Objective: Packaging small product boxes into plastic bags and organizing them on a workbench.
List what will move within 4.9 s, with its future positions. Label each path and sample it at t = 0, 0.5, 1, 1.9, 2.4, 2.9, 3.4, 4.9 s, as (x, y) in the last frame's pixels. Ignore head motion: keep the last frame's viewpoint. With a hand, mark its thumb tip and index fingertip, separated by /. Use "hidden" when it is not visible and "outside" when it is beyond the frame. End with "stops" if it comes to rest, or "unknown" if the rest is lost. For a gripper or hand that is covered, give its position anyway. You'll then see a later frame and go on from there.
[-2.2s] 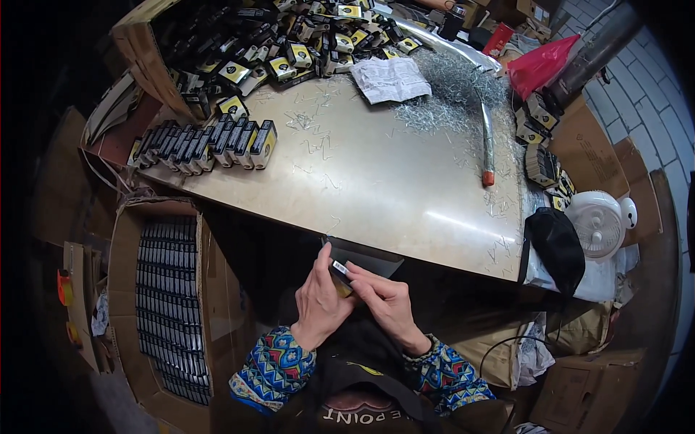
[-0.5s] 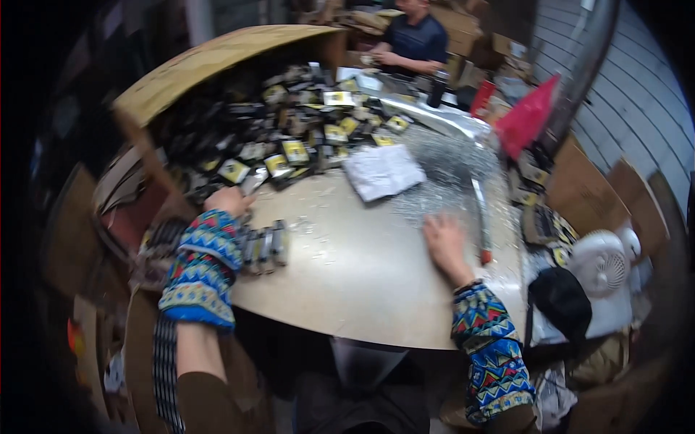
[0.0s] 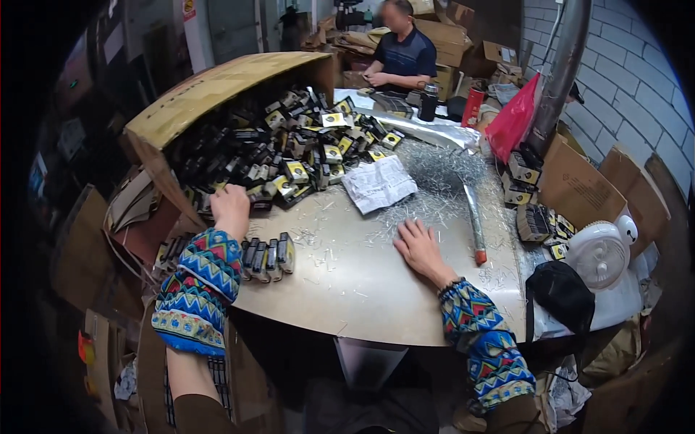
small black and yellow box: (220, 191) (313, 309) (339, 394) (360, 407) (356, 399) (343, 400) (351, 378) (360, 367)
bunch of metal paper clips: (410, 225) (427, 261) (395, 280) (355, 375) (357, 393) (345, 400) (352, 375) hidden
left hand: (239, 210)/(233, 195) (315, 305)/(313, 291) (337, 385)/(337, 379) (358, 395)/(357, 386) (365, 407)/(344, 379) (358, 407)/(333, 378) (366, 386)/(336, 351) (372, 373)/(355, 349)
right hand: (395, 245)/(398, 228) (404, 279)/(409, 258) (379, 276)/(386, 250) (366, 356)/(359, 338) (368, 401)/(357, 388) (374, 387)/(370, 375) (368, 378)/(369, 371) (368, 371)/(370, 358)

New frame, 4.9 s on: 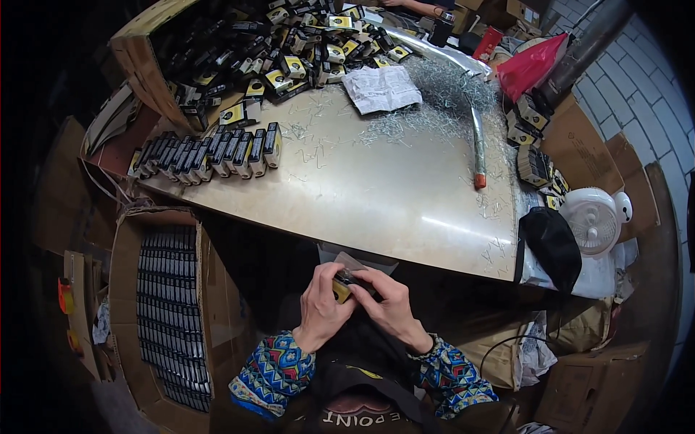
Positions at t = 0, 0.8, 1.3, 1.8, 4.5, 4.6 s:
small black and yellow box: (343, 283) (349, 283) (346, 285) (345, 283) (287, 171) (287, 171)
small black and yellow box: (233, 114) (233, 114) (233, 114) (233, 114) (330, 326) (332, 326)
left hand: (355, 292)/(340, 261) (357, 291)/(345, 260) (359, 293)/(343, 263) (356, 289)/(338, 265) (331, 314)/(332, 305) (333, 314)/(333, 305)
right hand: (352, 289)/(356, 273) (354, 292)/(357, 273) (357, 289)/(357, 269) (353, 281)/(353, 269) (414, 192)/(409, 174) (411, 199)/(406, 181)

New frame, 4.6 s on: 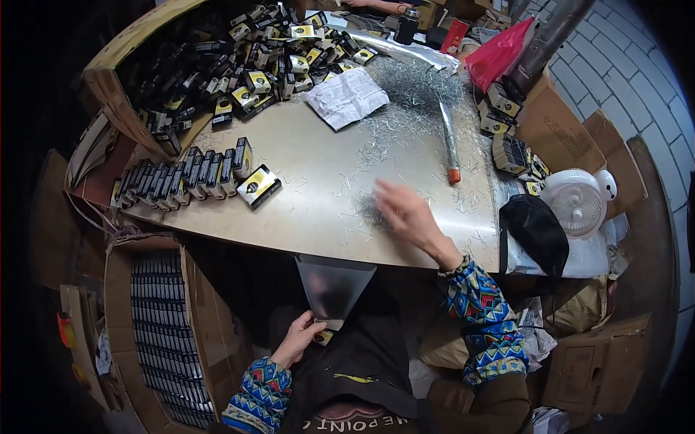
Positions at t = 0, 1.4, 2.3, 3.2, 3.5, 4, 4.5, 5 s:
small black and yellow box: (324, 334) (322, 327) (326, 294) (322, 281) (320, 280) (321, 278) (319, 278) (322, 283)
bunch of metal paper clips: (375, 210) hidden (327, 290) (323, 272) (319, 272) (321, 269) (318, 269) hidden
left hand: (323, 323)/(322, 314) (336, 339)/(316, 317) (341, 306)/(313, 267) (338, 295)/(313, 259) (337, 289)/(313, 250) (341, 289)/(302, 247) (341, 289)/(299, 246) (338, 290)/(313, 263)
right hand: (385, 201)/(378, 184) (332, 342)/(320, 330) (346, 287)/(344, 277) (345, 268)/(345, 262) (332, 278)/(331, 263) (343, 264)/(340, 251) (342, 279)/(343, 262) (333, 286)/(329, 274)

